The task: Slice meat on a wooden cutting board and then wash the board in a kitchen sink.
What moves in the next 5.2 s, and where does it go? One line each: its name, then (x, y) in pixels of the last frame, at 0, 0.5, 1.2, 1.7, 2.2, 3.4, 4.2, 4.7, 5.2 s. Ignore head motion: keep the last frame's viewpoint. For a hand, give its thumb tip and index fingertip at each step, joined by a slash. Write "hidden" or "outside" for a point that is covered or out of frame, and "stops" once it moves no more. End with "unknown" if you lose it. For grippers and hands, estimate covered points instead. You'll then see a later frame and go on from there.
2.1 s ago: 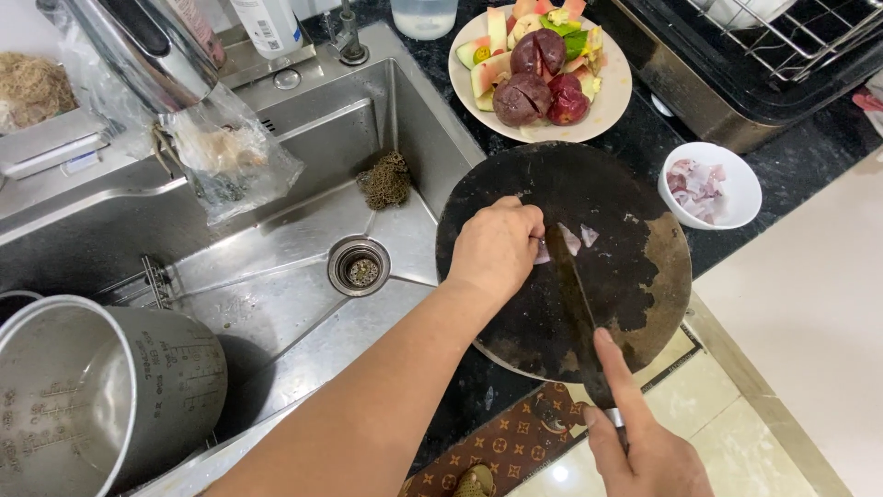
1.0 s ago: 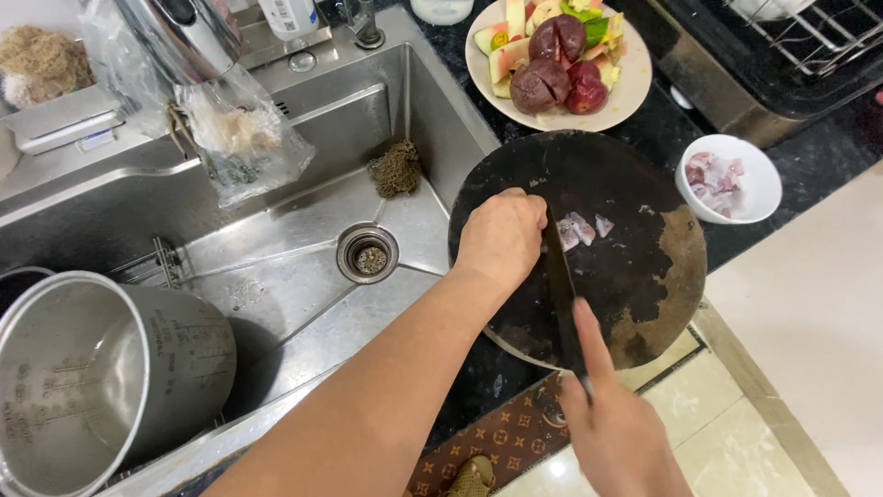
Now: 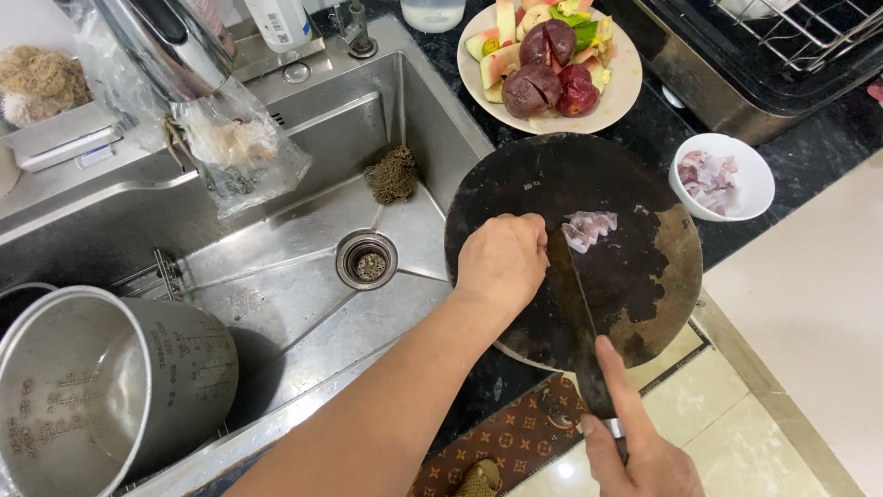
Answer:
kitchen knife with wooden handle: (582, 342) (584, 352) (570, 336) (580, 331) (568, 319) (586, 335) (581, 371) (602, 330) (594, 341)
raw meat pieces: (586, 229) (588, 232) (606, 231) (590, 234) (591, 231) (608, 242) (619, 261) (612, 249) (606, 254)
left hand: (537, 249)/(537, 246) (543, 233)/(546, 220) (607, 226)/(602, 216) (535, 251)/(539, 246) (535, 229)/(536, 230) (542, 242)/(542, 240) (618, 217)/(624, 219) (576, 230)/(577, 222) (539, 256)/(535, 249)
right hand: (592, 418)/(610, 344) (602, 433)/(614, 364) (571, 413)/(590, 337) (591, 418)/(611, 342) (577, 406)/(592, 331) (595, 413)/(614, 338) (592, 452)/(610, 376) (604, 421)/(633, 356) (600, 413)/(625, 344)

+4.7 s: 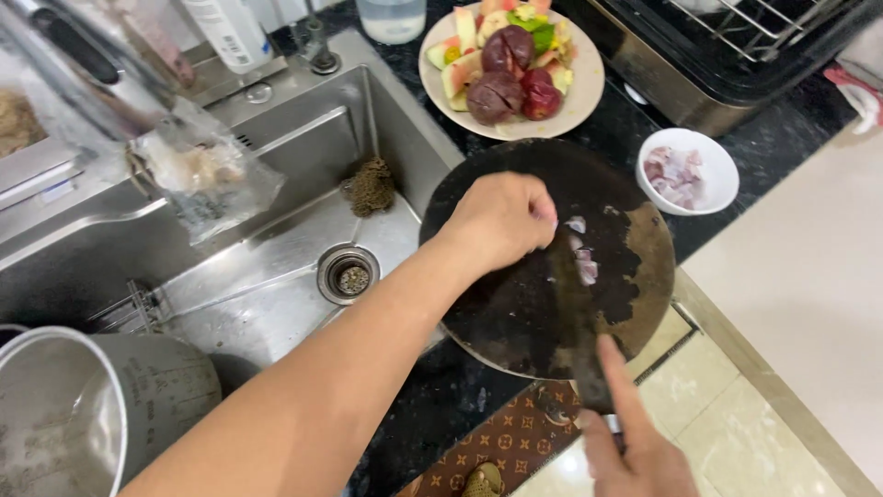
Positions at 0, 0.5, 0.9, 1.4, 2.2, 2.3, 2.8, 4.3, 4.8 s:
kitchen knife with wooden handle: (581, 331) (572, 343) (565, 337) (555, 326) (631, 325) (624, 325) (556, 329) (631, 297) (573, 316)
raw meat pieces: (581, 251) (576, 257) (573, 255) (568, 255) (586, 256) (579, 257) (535, 266) (537, 254) (529, 273)
left hand: (545, 235)/(546, 227) (511, 263)/(507, 257) (500, 265)/(511, 257) (503, 253)/(502, 246) (583, 271)/(578, 230) (580, 278)/(571, 221) (533, 296)/(533, 243) (530, 287)/(537, 271) (534, 251)/(531, 227)
right hand: (588, 423)/(613, 355) (582, 416)/(602, 344) (594, 420)/(599, 354) (582, 409)/(586, 334) (634, 398)/(654, 346) (630, 388)/(649, 336) (551, 397)/(580, 338) (640, 370)/(661, 319) (583, 387)/(596, 337)

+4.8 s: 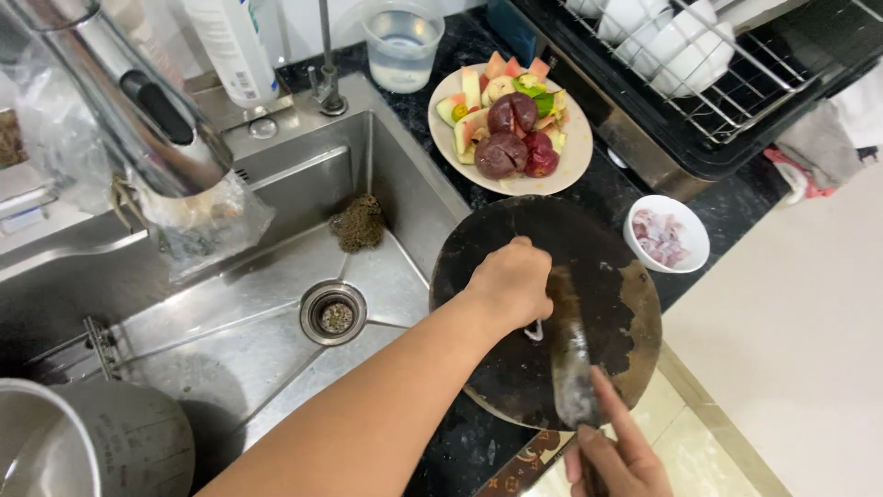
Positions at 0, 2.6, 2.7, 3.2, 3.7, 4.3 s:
kitchen knife with wooden handle: (573, 366) (589, 288) (544, 274) (458, 312) (369, 335) (345, 344)
round dark wooden cutting board: (545, 312) (468, 371) (422, 383) (331, 380) (308, 381) (284, 393)
left hand: (538, 306)/(534, 281) (359, 357)/(347, 368) (301, 370)/(323, 378) (253, 381)/(276, 404) (265, 389)/(275, 419) (291, 366)/(302, 383)
right hand: (586, 438)/(595, 386) (603, 344)/(604, 318) (565, 335)/(565, 320) (468, 332)/(459, 296) (407, 366)/(400, 331) (371, 381)/(368, 332)

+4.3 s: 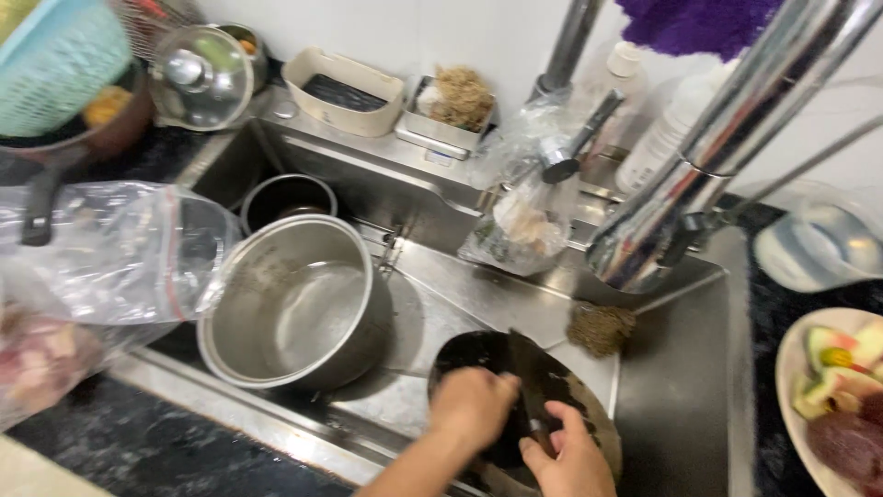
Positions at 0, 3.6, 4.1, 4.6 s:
kitchen knife with wooden handle: (531, 393) (569, 376) (542, 377) (514, 426)
brown steel wool scrubber: (600, 329) (607, 171) (580, 311) (561, 414)
chrome faucet lever: (586, 134) (591, 160) (595, 155) (599, 150)
left hand: (510, 379)/(496, 392) (555, 339)/(546, 343) (549, 443)/(545, 431) outside/(525, 488)
right hand: (525, 443)/(551, 404) (624, 141)/(613, 134) unknown

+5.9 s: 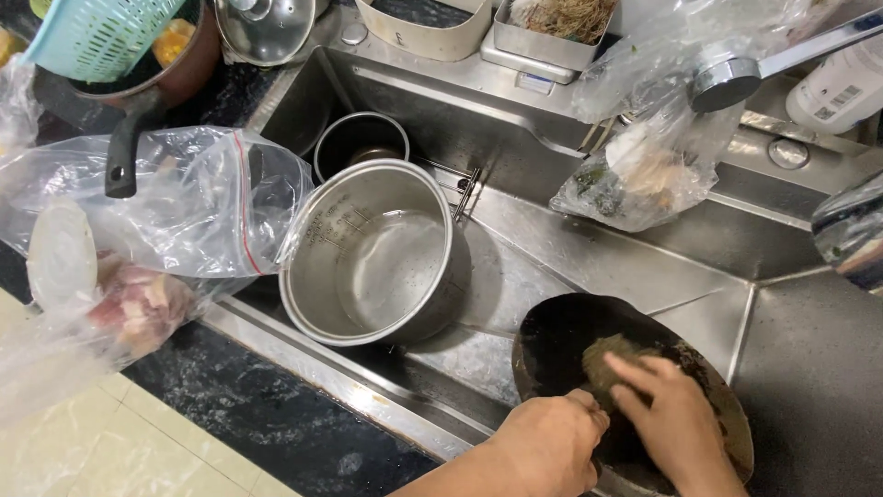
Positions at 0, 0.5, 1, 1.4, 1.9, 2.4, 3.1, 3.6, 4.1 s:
kitchen knife with wooden handle: (597, 393) (603, 397) (605, 415) (610, 407) (600, 406) (603, 417) (591, 418) (616, 416) (566, 323)
brown steel wool scrubber: (613, 364) (618, 357) (607, 371) (624, 367) (618, 374) (622, 397) (596, 383) (658, 370) (682, 383)
left hand: (584, 472)/(588, 434) (572, 465)/(588, 432) (571, 461)/(586, 432) (582, 471)/(601, 440) (583, 476)/(593, 431) (590, 428)/(590, 415) (587, 431)/(577, 409) (586, 429)/(575, 410) (529, 380)/(508, 355)
right hand: (622, 388)/(618, 356) (627, 374)/(619, 346) (607, 392)/(598, 363) (630, 383)/(621, 354) (624, 393)/(617, 360) (646, 426)/(639, 387) (621, 416)/(605, 383) (654, 393)/(643, 366) (697, 403)/(692, 375)

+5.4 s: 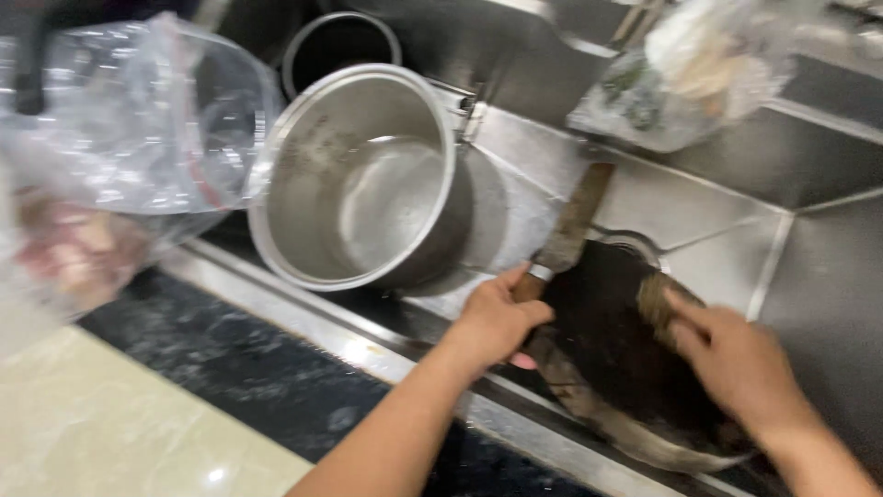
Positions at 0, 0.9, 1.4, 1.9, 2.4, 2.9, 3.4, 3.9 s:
kitchen knife with wooden handle: (567, 237) (555, 240) (554, 256) (567, 248) (570, 248) (570, 254) (585, 253) (572, 262)
round dark wooden cutting board: (637, 352) (656, 352) (664, 372) (662, 360) (657, 354) (651, 354) (662, 356) (658, 357)
brown steel wool scrubber: (661, 304) (620, 351) (563, 318) (621, 285) (671, 293) (700, 323) (737, 371) (623, 388)
left hand: (554, 311)/(537, 265) (539, 311)/(540, 279) (540, 315)/(536, 290) (544, 322)/(545, 288) (548, 322)/(543, 282) (551, 326)/(539, 280) (555, 326)/(542, 277) (552, 328)/(534, 281)
right hand: (676, 330)/(672, 296) (638, 377)/(620, 340) (586, 328)/(559, 294) (636, 294)/(623, 266) (678, 301)/(666, 270) (714, 348)/(702, 315) (740, 397)/(723, 354) (654, 406)/(633, 365)

